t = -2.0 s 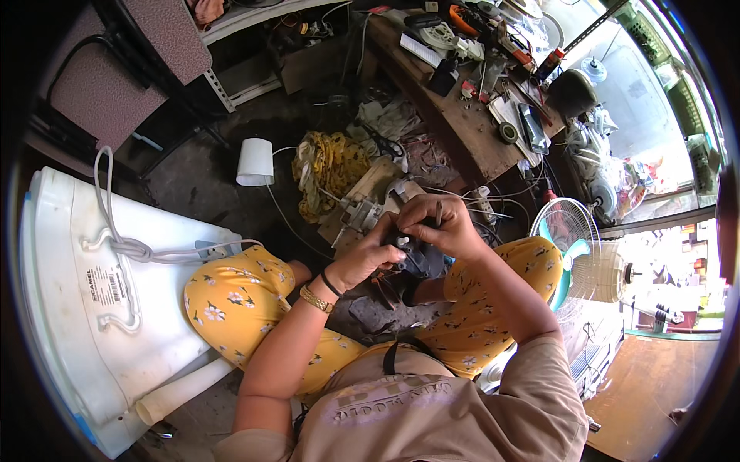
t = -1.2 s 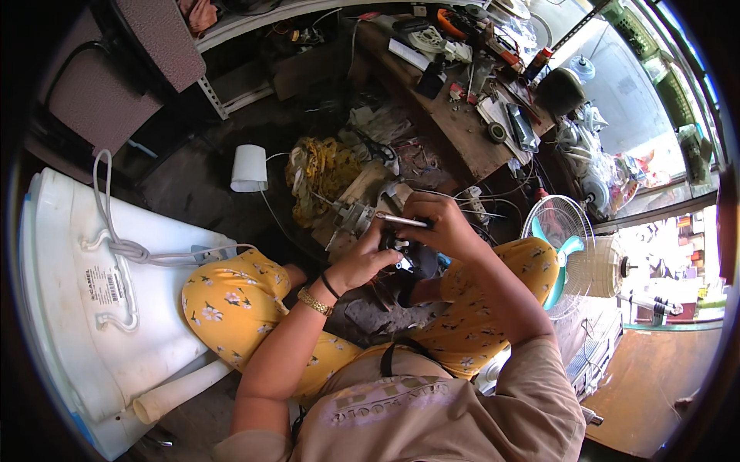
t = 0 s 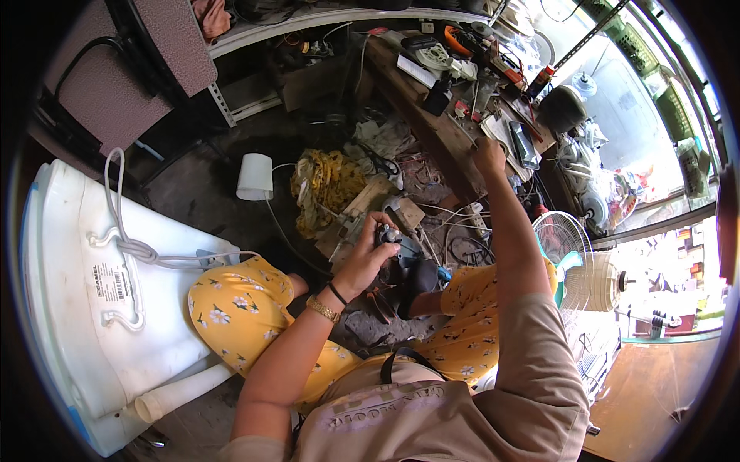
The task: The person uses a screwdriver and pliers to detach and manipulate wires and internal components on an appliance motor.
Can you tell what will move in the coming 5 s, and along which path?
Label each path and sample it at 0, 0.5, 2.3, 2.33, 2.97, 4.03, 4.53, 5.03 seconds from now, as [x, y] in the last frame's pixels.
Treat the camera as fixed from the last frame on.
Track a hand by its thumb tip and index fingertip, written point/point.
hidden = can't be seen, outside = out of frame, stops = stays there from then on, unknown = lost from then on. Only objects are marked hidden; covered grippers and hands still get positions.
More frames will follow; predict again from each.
small metal gearbox with white shaft: [387, 236] [376, 228] [376, 230] [376, 230] [374, 229] hidden [381, 233] [381, 231]
blue and black screwdriver: hidden hidden [540, 190] [539, 190] [535, 185] [536, 171] [529, 168] [525, 161]
left hand: [395, 247]/[391, 226] [386, 236]/[376, 217] stops
right hand: [472, 149]/[475, 146] [404, 246]/[406, 236] [450, 216]/[482, 207] [449, 216]/[481, 208] [444, 225]/[448, 211] [466, 220]/[460, 221] [450, 227]/[450, 218] [455, 222]/[450, 216]

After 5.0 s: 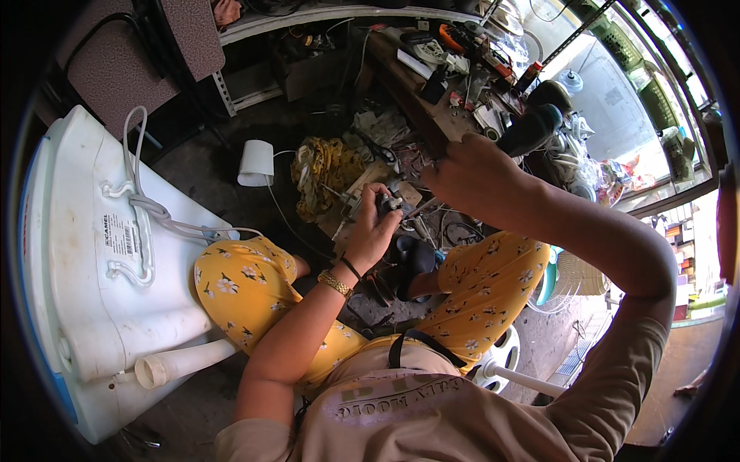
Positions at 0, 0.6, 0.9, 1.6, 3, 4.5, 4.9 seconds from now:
blue and black screwdriver: [521, 135] [530, 149] [524, 139] [514, 126] [545, 127] [515, 125] [520, 138]
right hand: [460, 191]/[456, 185] [458, 194]/[452, 186] [462, 196]/[453, 184] [455, 188]/[463, 188] [469, 169]/[466, 167] [448, 178]/[444, 171] [459, 183]/[450, 172]

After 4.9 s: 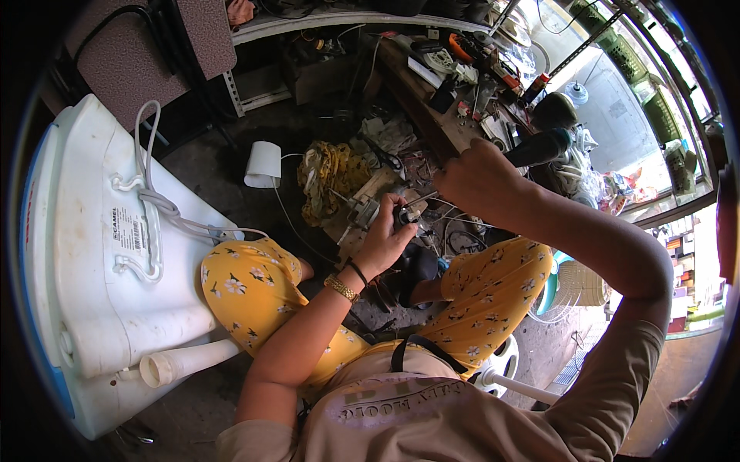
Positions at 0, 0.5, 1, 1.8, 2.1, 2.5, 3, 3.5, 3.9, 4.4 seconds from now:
small metal gearbox with white shaft: [405, 216] [406, 216] [397, 220] [383, 226] [387, 230] [386, 227] [388, 227] [386, 226] [387, 226] [379, 210]
blue and black screwdriver: [528, 151] [528, 142] [536, 179] [474, 247] [487, 252] [489, 239] [491, 240] [490, 238] [492, 237] [481, 232]
left hand: [415, 225]/[406, 205] [416, 225]/[406, 204] [405, 229]/[404, 206] [383, 235]/[384, 215] [389, 239]/[390, 218] [391, 236]/[392, 215] [392, 236]/[393, 216] [389, 232]/[389, 214] [392, 233]/[391, 215] [383, 218]/[381, 200]
right hand: [468, 194]/[460, 182] [463, 188]/[460, 182] [450, 205]/[452, 197] [485, 264]/[489, 240] [508, 258]/[507, 231] [533, 241]/[532, 221] [531, 239]/[533, 216] [529, 240]/[533, 213] [529, 243]/[535, 218] [506, 250]/[514, 228]

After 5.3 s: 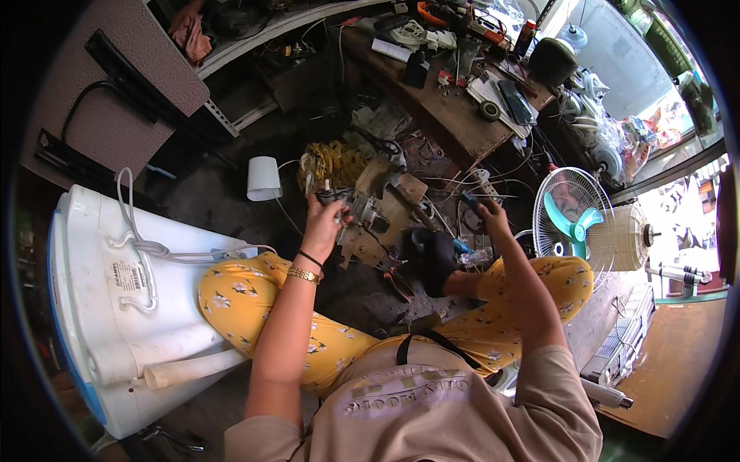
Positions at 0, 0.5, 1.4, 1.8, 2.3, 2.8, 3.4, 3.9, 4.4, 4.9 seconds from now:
small metal gearbox with white shaft: [332, 196] [369, 207] [545, 135] [407, 198] [370, 215] [375, 217] [375, 219] [373, 221] [379, 219] [379, 220]
metal fan motor: [365, 210] [359, 210] [350, 209] [369, 206] [371, 227] [381, 224] [379, 220] [382, 213] stops
blue and black screwdriver: [472, 202] [461, 219] stops
left hand: [337, 201]/[328, 190] [371, 209]/[367, 194] [350, 194]/[345, 193] [349, 198]/[364, 195] [345, 208]/[374, 201] [365, 225]/[374, 204] [362, 229]/[366, 200] [359, 226]/[364, 195] [362, 225]/[365, 188] [360, 217]/[372, 193]
right hand: [474, 204]/[475, 201] [390, 218]/[395, 184] [553, 146]/[540, 130] [414, 214]/[422, 178] [389, 225]/[385, 195] [392, 235]/[384, 204] [403, 232]/[392, 202] [412, 211]/[409, 172] [401, 224]/[393, 203] [402, 223]/[397, 207]

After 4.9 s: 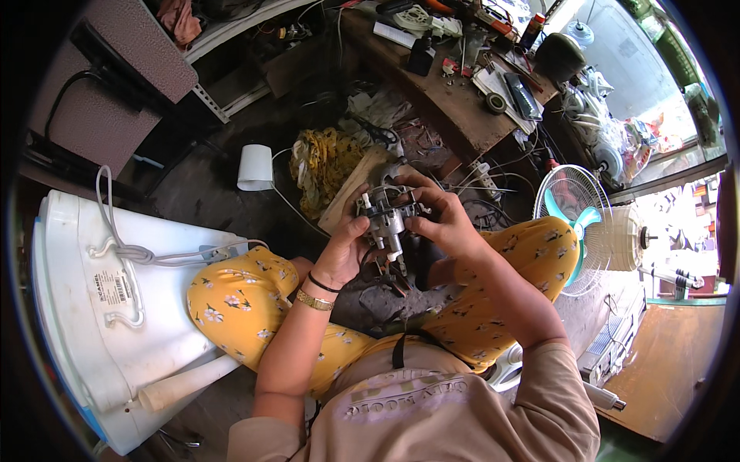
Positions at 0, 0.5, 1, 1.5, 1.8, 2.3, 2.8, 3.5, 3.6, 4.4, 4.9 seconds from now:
small metal gearbox with white shaft: [383, 221] [381, 223] [358, 229] [292, 232] [302, 219] [311, 217] [327, 210] [335, 217] [338, 214] stops
metal fan motor: [387, 213] [388, 212] [374, 220] [323, 214] [330, 203] [336, 203] [346, 197] [345, 203] [348, 200] [349, 206] [349, 209]
left hand: [363, 218]/[374, 190] [364, 220]/[367, 191] [328, 222]/[369, 206] [265, 227]/[313, 201] [277, 217]/[323, 195] [288, 212]/[327, 193] [294, 202]/[336, 185] [305, 213]/[335, 199] [307, 211]/[336, 197] [335, 218]/[320, 201] [337, 219]/[320, 201]
right hand: [408, 224]/[402, 206] [404, 227]/[397, 203] [480, 147]/[471, 147] [486, 188]/[486, 180] [484, 191]/[489, 187] [490, 182]/[498, 187] [514, 205]/[521, 204] [457, 86]/[458, 84] [460, 85]/[461, 83] [374, 193]/[378, 174] [363, 199]/[376, 166]

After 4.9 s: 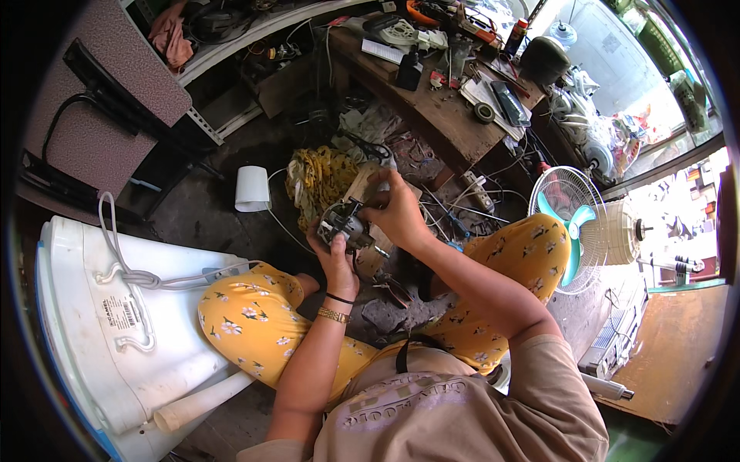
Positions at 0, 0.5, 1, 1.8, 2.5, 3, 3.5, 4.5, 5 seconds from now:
small metal gearbox with white shaft: [339, 226] [337, 225] [337, 225] [345, 225] [350, 231] [345, 232] [345, 234] [370, 232] [374, 236]
metal fan motor: [349, 224] [347, 222] [347, 222] [356, 224] [362, 226] [356, 223] [355, 224] [379, 226] [383, 231]
blue and black screwdriver: [456, 221] [456, 221] [456, 221] [456, 221] [456, 221] [456, 221] [457, 222] [499, 121] [430, 131]
left hand: [338, 235]/[321, 218] [336, 236]/[321, 218] [336, 236]/[322, 218] [335, 235]/[329, 214] [344, 246]/[331, 214] [339, 248]/[321, 217] [337, 245]/[325, 219] [361, 243]/[358, 220] [362, 249]/[357, 220]
right hand: [363, 215]/[374, 182] [361, 214]/[367, 182] [364, 216]/[367, 207] [369, 245]/[347, 202] [372, 244]/[355, 215] [419, 150]/[412, 132] [459, 233]/[466, 225] [562, 132]/[556, 37] [470, 140]/[470, 54]

